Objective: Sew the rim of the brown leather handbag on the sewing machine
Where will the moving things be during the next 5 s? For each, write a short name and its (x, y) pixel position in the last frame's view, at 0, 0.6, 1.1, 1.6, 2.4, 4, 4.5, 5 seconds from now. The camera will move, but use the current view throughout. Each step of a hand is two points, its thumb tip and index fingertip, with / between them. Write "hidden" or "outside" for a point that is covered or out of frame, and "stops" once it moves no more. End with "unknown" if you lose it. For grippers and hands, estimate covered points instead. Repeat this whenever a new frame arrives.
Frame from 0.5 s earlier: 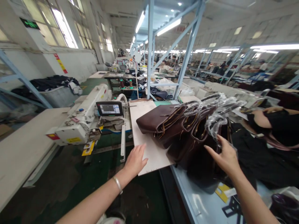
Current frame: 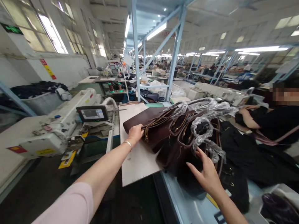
brown leather handbag: (142, 121) (68, 135) outside hidden hidden outside outside outside
left hand: (142, 130)/(142, 128) outside unknown
right hand: (190, 163)/(197, 148) (187, 164)/(203, 146) unknown

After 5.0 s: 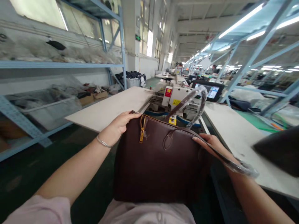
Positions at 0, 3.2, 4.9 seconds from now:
brown leather handbag: (159, 163) (160, 155) (155, 157)
left hand: (143, 118)/(141, 117) (164, 124)/(156, 127) (162, 126)/(156, 130)
right hand: (193, 138)/(197, 144) (197, 141)/(184, 144) (170, 165)/(175, 148)

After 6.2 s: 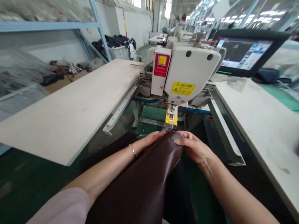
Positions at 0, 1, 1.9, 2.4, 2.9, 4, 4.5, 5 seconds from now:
brown leather handbag: (138, 180) (140, 181) (143, 164) (149, 146) (149, 137) stops
right hand: (175, 143)/(170, 140) (182, 144)/(176, 130) (185, 135)/(188, 134) (182, 114)/(184, 113) (180, 111)/(178, 106) (180, 111)/(178, 107) (178, 111)/(176, 107) (177, 113)/(176, 109)

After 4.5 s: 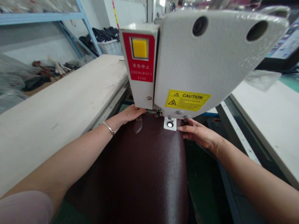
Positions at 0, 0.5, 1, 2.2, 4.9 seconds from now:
brown leather handbag: (138, 169) (139, 168) (141, 169) (140, 171) (138, 177)
left hand: (149, 111)/(149, 111) (151, 114)/(150, 113) (150, 113)/(149, 116) (148, 112)/(144, 118) (148, 121)/(143, 120)

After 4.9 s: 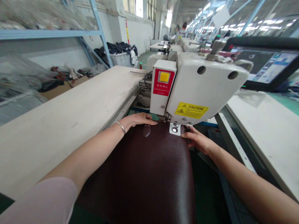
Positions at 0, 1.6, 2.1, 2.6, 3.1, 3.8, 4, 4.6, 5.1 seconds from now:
brown leather handbag: (147, 173) (144, 171) (140, 197) (163, 220) outside outside (199, 219) (186, 173) (183, 168)
right hand: (181, 135)/(180, 126) (180, 134)/(179, 127) (185, 149)/(185, 140) (195, 184)/(198, 170) (163, 177)/(169, 178) (201, 183)/(206, 188) (201, 161)/(212, 165) (195, 131)/(200, 137) (193, 129)/(201, 135)

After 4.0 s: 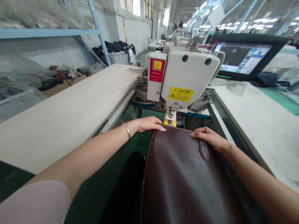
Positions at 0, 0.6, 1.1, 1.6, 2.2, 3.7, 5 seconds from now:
brown leather handbag: (187, 177) (179, 149) (176, 145) (176, 145) (177, 147) (179, 149) (208, 210)
left hand: (167, 133)/(162, 131) (164, 115)/(167, 110) (164, 115)/(167, 110) (167, 120)/(166, 111) (167, 120)/(165, 112) (167, 118)/(164, 110) (165, 173)/(171, 160)
right hand: (190, 137)/(200, 141) (187, 116)/(192, 121) (186, 115)/(192, 120) (185, 115)/(192, 121) (182, 116)/(184, 120) (179, 114)/(181, 116) (213, 137)/(221, 159)

